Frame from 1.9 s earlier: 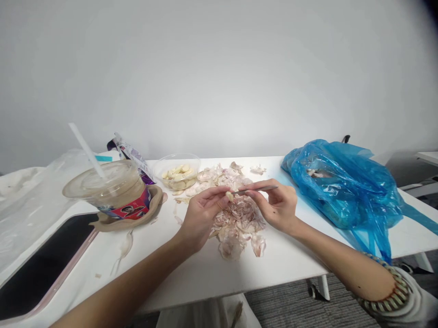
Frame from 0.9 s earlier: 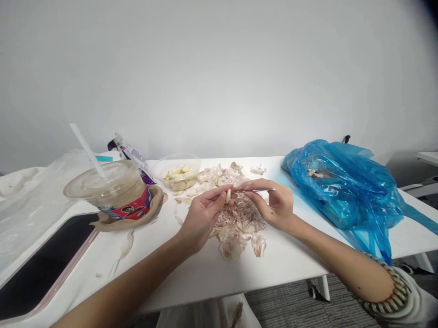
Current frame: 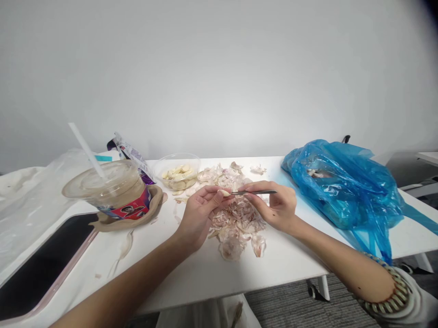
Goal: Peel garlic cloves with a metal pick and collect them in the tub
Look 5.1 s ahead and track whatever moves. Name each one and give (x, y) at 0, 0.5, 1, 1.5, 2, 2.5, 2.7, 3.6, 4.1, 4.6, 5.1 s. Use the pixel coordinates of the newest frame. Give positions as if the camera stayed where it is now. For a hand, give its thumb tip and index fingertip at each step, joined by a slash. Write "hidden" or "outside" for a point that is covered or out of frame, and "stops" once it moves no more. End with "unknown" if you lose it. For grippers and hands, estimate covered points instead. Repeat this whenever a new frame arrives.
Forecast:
metal pick: (253, 192) (255, 192) (255, 190) (255, 185) (250, 185) (249, 186) (248, 185) (248, 186) (249, 185) (251, 178) (236, 138)
left hand: (225, 192)/(224, 191) (225, 192)/(221, 192) (226, 193)/(224, 194) (226, 193)/(224, 190) (229, 195)/(226, 194) (230, 198)/(228, 197) (230, 197)/(226, 197) (231, 198)/(226, 196) (224, 191)/(219, 189) (227, 191)/(224, 188) (322, 303)/(318, 285)
right hand: (247, 197)/(246, 192) (247, 198)/(247, 191) (249, 194)/(248, 191) (250, 187)/(252, 187) (249, 181)/(252, 186) (247, 184)/(253, 189) (246, 184)/(251, 189) (244, 185)/(253, 191) (247, 183)/(251, 188) (247, 180)/(247, 181) (232, 133)/(234, 139)

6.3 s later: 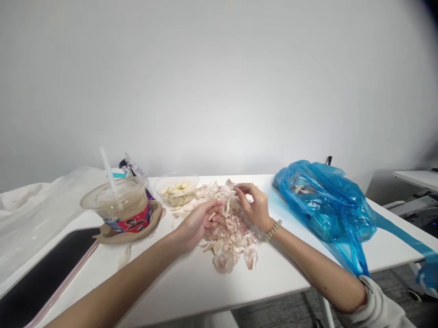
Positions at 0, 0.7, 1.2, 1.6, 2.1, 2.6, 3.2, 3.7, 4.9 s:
metal pick: (239, 189) (235, 209) (239, 209) (240, 207) (241, 205) (242, 209) (242, 208) (242, 204) (244, 199)
garlic clove: hidden (216, 209) (216, 205) (219, 205) (219, 208) (218, 208) (218, 209) (219, 211) (226, 218)
left hand: (220, 201)/(225, 206) (215, 208)/(218, 201) (215, 208)/(217, 201) (219, 210)/(219, 204) (220, 210)/(221, 203) (219, 210)/(219, 203) (220, 211)/(220, 206) (222, 212)/(221, 207) (229, 218)/(228, 204)
right hand: (239, 191)/(236, 189) (233, 214)/(228, 210) (235, 214)/(232, 208) (236, 211)/(232, 206) (237, 209)/(234, 205) (237, 214)/(234, 208) (238, 212)/(234, 208) (239, 208)/(237, 206) (240, 202)/(240, 201)

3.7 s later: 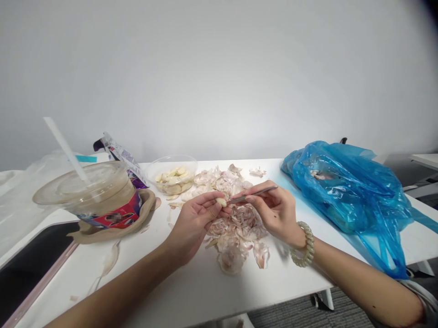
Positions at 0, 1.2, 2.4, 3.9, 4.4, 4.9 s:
metal pick: (253, 194) (254, 188) (257, 186) (251, 200) stops
garlic clove: (222, 202) (231, 211) (225, 200) stops
left hand: (226, 203)/(224, 198) (235, 212)/(233, 193) (227, 204)/(226, 195) stops
right hand: (247, 199)/(246, 197) (249, 191)/(249, 191) (252, 188)/(251, 187) (244, 205)/(240, 201) stops

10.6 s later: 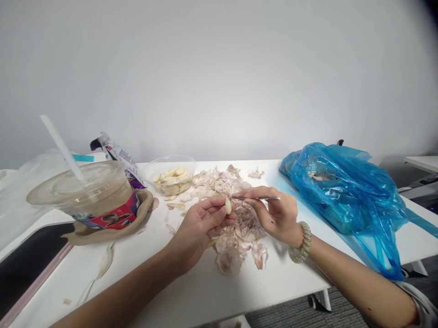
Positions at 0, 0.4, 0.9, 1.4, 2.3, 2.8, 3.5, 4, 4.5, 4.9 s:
left hand: (231, 209)/(229, 205) (228, 207)/(229, 202) (229, 207)/(228, 202) (229, 209)/(229, 205) (231, 208)/(229, 203) (230, 208)/(232, 201) (227, 205)/(229, 196) (231, 209)/(231, 203) (231, 209)/(229, 204) (230, 209)/(227, 205)
right hand: (250, 201)/(245, 200) (250, 207)/(246, 204) (247, 208)/(245, 205) (248, 208)/(245, 206) (251, 203)/(249, 200) (249, 204)/(245, 200) (246, 209)/(245, 205) stops

